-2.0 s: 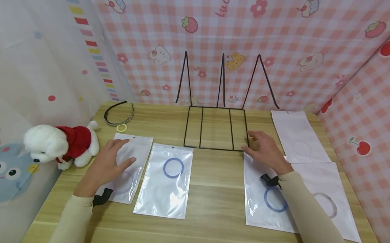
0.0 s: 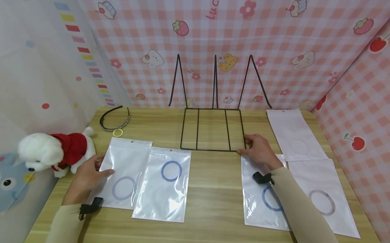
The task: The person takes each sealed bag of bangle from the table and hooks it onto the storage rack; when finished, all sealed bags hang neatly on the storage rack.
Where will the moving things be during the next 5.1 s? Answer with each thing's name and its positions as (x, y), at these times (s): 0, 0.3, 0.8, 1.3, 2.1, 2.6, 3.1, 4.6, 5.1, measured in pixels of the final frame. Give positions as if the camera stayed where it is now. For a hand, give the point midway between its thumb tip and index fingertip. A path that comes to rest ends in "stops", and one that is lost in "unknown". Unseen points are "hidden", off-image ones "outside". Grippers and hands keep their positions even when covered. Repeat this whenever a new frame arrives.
sealed bag with lilac bangle: (121, 173) (120, 172) (119, 167) (120, 157) (129, 140) (144, 141) (156, 140) (168, 124) (171, 110)
left hand: (113, 162) (112, 161) (110, 157) (108, 148) (114, 134) (127, 132) (140, 130) (153, 113) (157, 104)

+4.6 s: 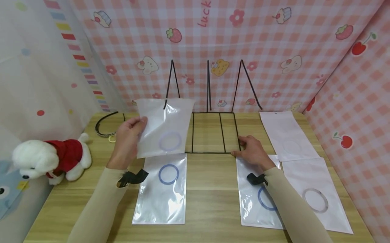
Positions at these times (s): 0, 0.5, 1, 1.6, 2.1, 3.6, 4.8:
sealed bag with lilac bangle: (164, 128) (167, 114) (169, 107) (170, 105) (170, 99) stops
left hand: (149, 118) (152, 109) (154, 101) (154, 104) (147, 109) (158, 155) (160, 154)

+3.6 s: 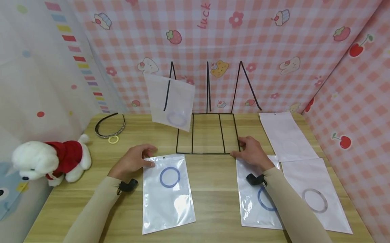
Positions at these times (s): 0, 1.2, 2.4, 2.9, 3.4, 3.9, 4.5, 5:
sealed bag with blue bangle: (168, 192) (166, 191) (175, 166) (172, 142) (169, 133) (167, 131) (169, 117) (171, 109)
left hand: (157, 156) (160, 155) (162, 139) (159, 125) (154, 114) (153, 108) (156, 97) (158, 88)

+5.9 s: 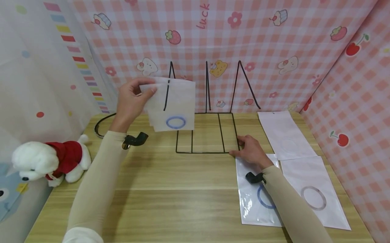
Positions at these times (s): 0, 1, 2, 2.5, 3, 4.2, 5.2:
left hand: (157, 86) (153, 114) (179, 144) (181, 147) (181, 147) (180, 144) (180, 143)
right hand: (231, 143) (231, 143) (232, 143) (231, 143) (233, 144) (284, 125) (282, 121)

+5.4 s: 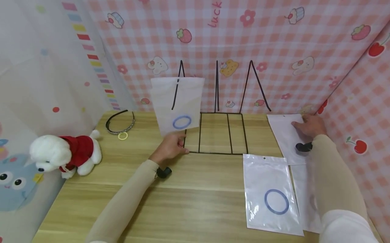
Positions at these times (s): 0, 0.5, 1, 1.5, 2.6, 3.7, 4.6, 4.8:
sealed bag with white bangle: (291, 139) (292, 140) (295, 139) (293, 140) (272, 147) (225, 139) (218, 120) (217, 113)
right hand: (292, 122) (295, 123) (300, 117) (304, 116) (292, 128) (246, 121) (238, 104) (236, 98)

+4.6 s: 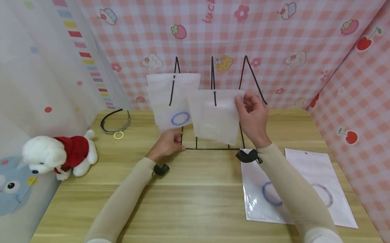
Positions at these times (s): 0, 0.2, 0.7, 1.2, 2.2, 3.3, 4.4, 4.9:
sealed bag with white bangle: (215, 116) (213, 109) (214, 97) stops
sealed bag with blue bangle: (262, 186) (262, 186) (262, 186) (262, 186) (262, 186) (268, 185) (260, 173) (259, 170)
right hand: (234, 99) (232, 93) (232, 81) (232, 85) (254, 127) (265, 153) (265, 146) (267, 140)

